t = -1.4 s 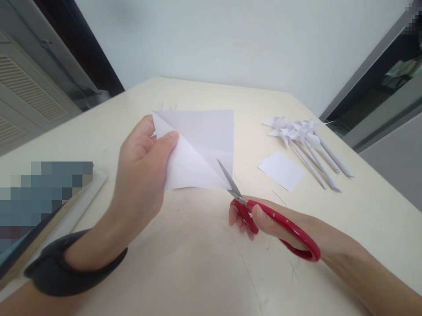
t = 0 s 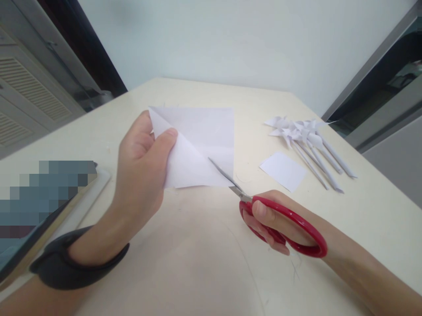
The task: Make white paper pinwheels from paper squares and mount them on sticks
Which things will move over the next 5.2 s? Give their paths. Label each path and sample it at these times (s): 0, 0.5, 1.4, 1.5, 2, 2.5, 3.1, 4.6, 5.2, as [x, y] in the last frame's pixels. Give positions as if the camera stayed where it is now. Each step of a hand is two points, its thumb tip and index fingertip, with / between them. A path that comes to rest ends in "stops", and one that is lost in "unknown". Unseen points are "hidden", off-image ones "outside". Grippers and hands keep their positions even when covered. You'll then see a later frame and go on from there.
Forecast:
creased white paper square: [196, 147] [207, 160] [216, 166] [218, 169] [220, 170] [219, 170] [219, 171] [248, 157] [193, 127]
red-handled scissors: [256, 209] [257, 206] [257, 201] [256, 202] [256, 202] [256, 201] [255, 203] [306, 163] [252, 203]
left hand: [178, 133]/[184, 110] [192, 145]/[195, 127] [200, 152]/[200, 149] [202, 153]/[203, 148] [205, 154]/[204, 145] [205, 154]/[202, 144] [208, 153]/[205, 143] unknown
right hand: [248, 213]/[278, 241] [243, 214]/[268, 229] [244, 207]/[275, 221] [242, 207]/[274, 220] [242, 206]/[271, 224] [243, 205]/[270, 227] [243, 208]/[271, 226] [269, 170]/[282, 170] [262, 216]/[242, 231]

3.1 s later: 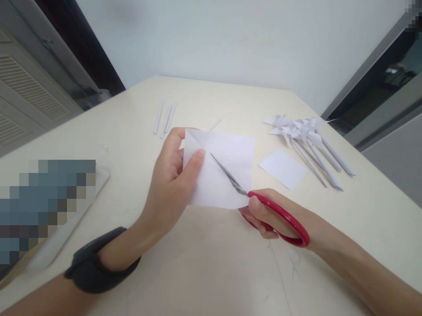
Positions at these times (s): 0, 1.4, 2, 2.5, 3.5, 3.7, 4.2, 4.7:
creased white paper square: [219, 169] [248, 155] [193, 125] [204, 136] [196, 134] [203, 140] [207, 142] [218, 151]
red-handled scissors: [255, 201] [306, 161] [252, 201] [252, 201] [246, 201] [249, 201] stops
right hand: [243, 206]/[271, 223] [269, 168]/[282, 168] [262, 213]/[242, 229] [263, 202]/[244, 233] [235, 205]/[248, 231] [237, 202]/[252, 227] [238, 201]/[256, 230] [239, 194]/[259, 227]

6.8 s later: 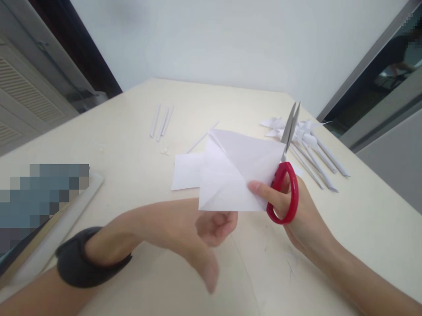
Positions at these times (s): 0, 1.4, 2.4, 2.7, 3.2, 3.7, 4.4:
creased white paper square: [236, 171] [198, 140] [191, 142] [206, 151] [207, 150] [217, 160] [210, 150]
red-handled scissors: [285, 167] [247, 209] [245, 208] [248, 205] stops
left hand: [227, 279]/[214, 232] [217, 177]/[189, 196] [205, 164]/[193, 179] [218, 174]/[208, 193] [220, 176]/[211, 201] [227, 188]/[210, 213] [221, 176]/[201, 204]
right hand: [250, 186]/[250, 175] [238, 212]/[247, 233] [231, 211]/[255, 233] [235, 210]/[252, 231] [238, 204]/[253, 228] [233, 207]/[252, 228] [234, 208]/[255, 228]

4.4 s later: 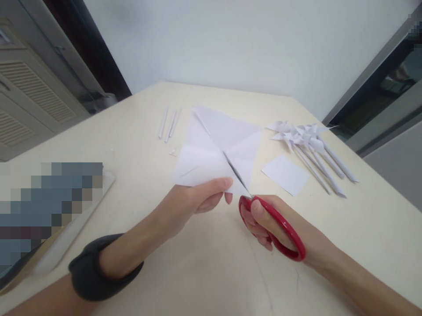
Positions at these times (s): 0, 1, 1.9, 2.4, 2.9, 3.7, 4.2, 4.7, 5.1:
creased white paper square: [220, 153] [243, 177] [205, 143] [206, 147] [209, 148] [215, 145] [228, 141] [213, 150] [222, 164]
red-handled scissors: [257, 206] [297, 172] [262, 201] [259, 209] [257, 210] [253, 210] [254, 210] stops
left hand: [230, 178]/[210, 205] [233, 206]/[221, 210] [218, 176]/[199, 198] [222, 181]/[201, 197] [221, 183]/[196, 194] [223, 185]/[196, 196] [215, 162]/[197, 194] [218, 163]/[212, 178] [229, 170]/[225, 175]
right hand: [243, 210]/[263, 231] [264, 186]/[265, 184] [261, 205]/[268, 228] [249, 213]/[263, 237] [244, 216]/[263, 241] [243, 212]/[259, 242] [239, 213]/[264, 243] [245, 208]/[265, 240] [243, 205]/[263, 235]

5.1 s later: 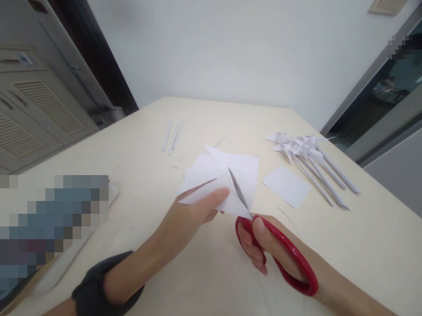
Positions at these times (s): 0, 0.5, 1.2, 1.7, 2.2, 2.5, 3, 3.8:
creased white paper square: [224, 178] [221, 176] [227, 187] [235, 188] [247, 184] [242, 211] [244, 217] [247, 241]
red-handled scissors: [258, 226] [256, 225] [264, 210] [276, 212] stops
left hand: [231, 184]/[227, 188] [227, 188]/[225, 195] [224, 190]/[207, 206] [240, 202]/[222, 226] [251, 213]/[256, 191] [243, 208]/[245, 195] [242, 209]/[243, 196] [247, 207]/[252, 212]
right hand: [245, 222]/[266, 252] [243, 228]/[261, 256] [262, 213]/[263, 215] [270, 189]/[266, 202] [274, 185]/[275, 193] [270, 191]/[271, 196] [271, 195]/[265, 198] [257, 209]/[253, 210]

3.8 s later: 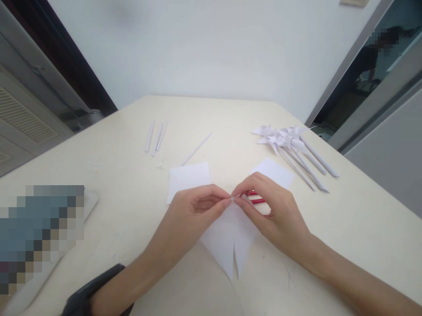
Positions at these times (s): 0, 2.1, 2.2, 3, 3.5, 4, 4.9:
creased white paper square: [232, 233] [236, 231] [235, 230] [234, 250] [233, 245] [232, 236] [232, 268]
right hand: [241, 201]/[237, 202] [242, 196]/[246, 204] [242, 195]/[245, 203] [240, 199]/[239, 209] [238, 197]/[239, 206] [238, 202]/[240, 206] [245, 214]/[241, 222]

